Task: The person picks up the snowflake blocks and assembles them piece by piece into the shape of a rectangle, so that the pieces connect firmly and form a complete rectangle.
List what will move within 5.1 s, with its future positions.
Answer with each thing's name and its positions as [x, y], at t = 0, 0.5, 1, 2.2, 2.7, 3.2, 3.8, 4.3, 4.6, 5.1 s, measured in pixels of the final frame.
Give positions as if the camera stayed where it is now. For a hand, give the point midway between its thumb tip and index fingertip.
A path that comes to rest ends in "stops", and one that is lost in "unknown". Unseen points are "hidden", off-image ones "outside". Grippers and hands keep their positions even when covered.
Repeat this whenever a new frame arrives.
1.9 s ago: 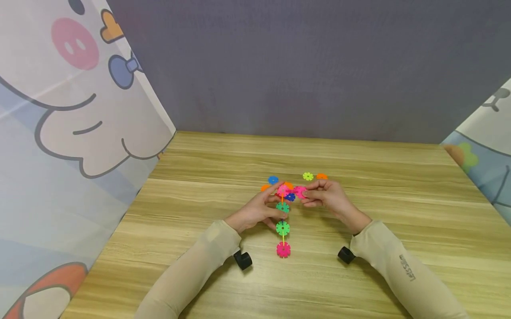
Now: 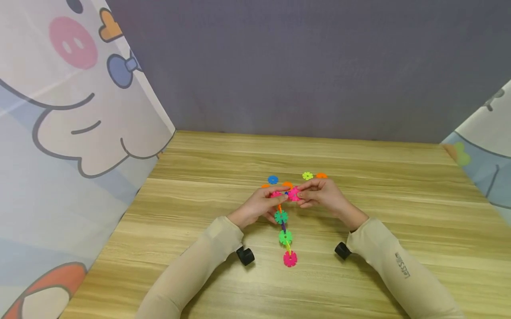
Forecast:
teal snowflake block: hidden [305, 200] [305, 200] [305, 205] [307, 208] [303, 201] [301, 195] [301, 193] [299, 190] [301, 187]
right hand: [300, 195] [309, 192] [311, 197] [308, 210] [309, 213] [307, 204] [307, 198] [305, 197] [305, 193] [305, 189]

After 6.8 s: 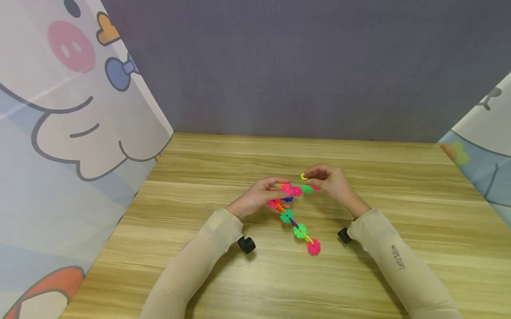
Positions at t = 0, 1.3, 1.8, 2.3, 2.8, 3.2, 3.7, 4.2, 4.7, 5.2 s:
pink snowflake block: [287, 189] [279, 187] [279, 189] [279, 189] [280, 188] [281, 188] [281, 189] [282, 189] [282, 190] [278, 196]
pink snowflake block: [316, 187] [316, 187] [315, 187] [314, 188] [310, 186] [306, 184] [301, 180] [298, 179] [297, 180] [293, 182]
right hand: [306, 180] [318, 185] [317, 191] [317, 189] [314, 186] [310, 181] [306, 179] [304, 177] [302, 179] [297, 180]

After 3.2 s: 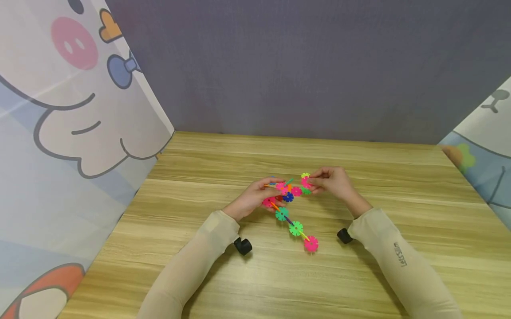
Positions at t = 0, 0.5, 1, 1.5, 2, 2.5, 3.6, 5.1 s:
pink snowflake block: [282, 188] [282, 189] [283, 189] [283, 189] [279, 196] [279, 198] [275, 200] [268, 200]
pink snowflake block: [307, 183] [302, 180] [299, 178] [299, 179] [294, 182] [294, 185] [283, 182] [274, 182]
left hand: [284, 188] [284, 188] [285, 189] [286, 190] [288, 190] [290, 192] [283, 185] [273, 185]
right hand: [311, 181] [307, 179] [305, 177] [303, 179] [298, 180] [297, 182] [299, 179] [325, 177]

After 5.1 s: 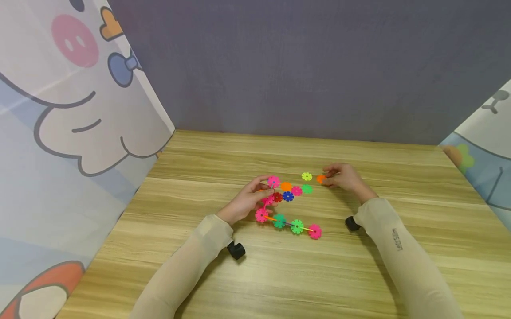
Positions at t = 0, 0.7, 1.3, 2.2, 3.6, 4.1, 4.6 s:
orange snowflake block: [321, 179] [321, 179] [320, 183] [306, 188] [291, 184] stops
right hand: [326, 178] [324, 183] [325, 184] [312, 190] [297, 190] [293, 189] [292, 190]

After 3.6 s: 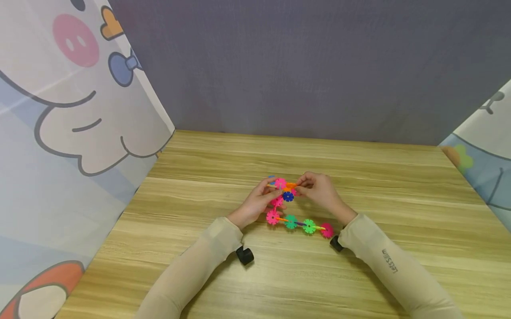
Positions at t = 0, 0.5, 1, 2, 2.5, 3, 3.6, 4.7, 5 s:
right hand: [298, 189] [294, 188] [292, 190] [295, 186] [309, 186] [309, 189] stops

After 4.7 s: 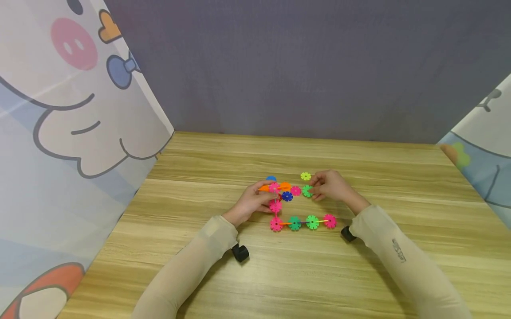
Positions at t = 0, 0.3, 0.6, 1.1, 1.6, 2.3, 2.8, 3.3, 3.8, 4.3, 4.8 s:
teal snowflake block: hidden hidden hidden [277, 197] [277, 197] [277, 197] [277, 198] [276, 199] [276, 200] [272, 204] [269, 205]
light green snowflake block: [307, 191] [305, 189] [302, 188] [297, 187] [295, 186] [296, 186] [292, 187] [291, 188] [290, 188] [285, 190] [281, 189]
right hand: [311, 192] [310, 190] [307, 189] [303, 187] [300, 187] [300, 188] [297, 190] [295, 189] [294, 189] [291, 189] [303, 176]

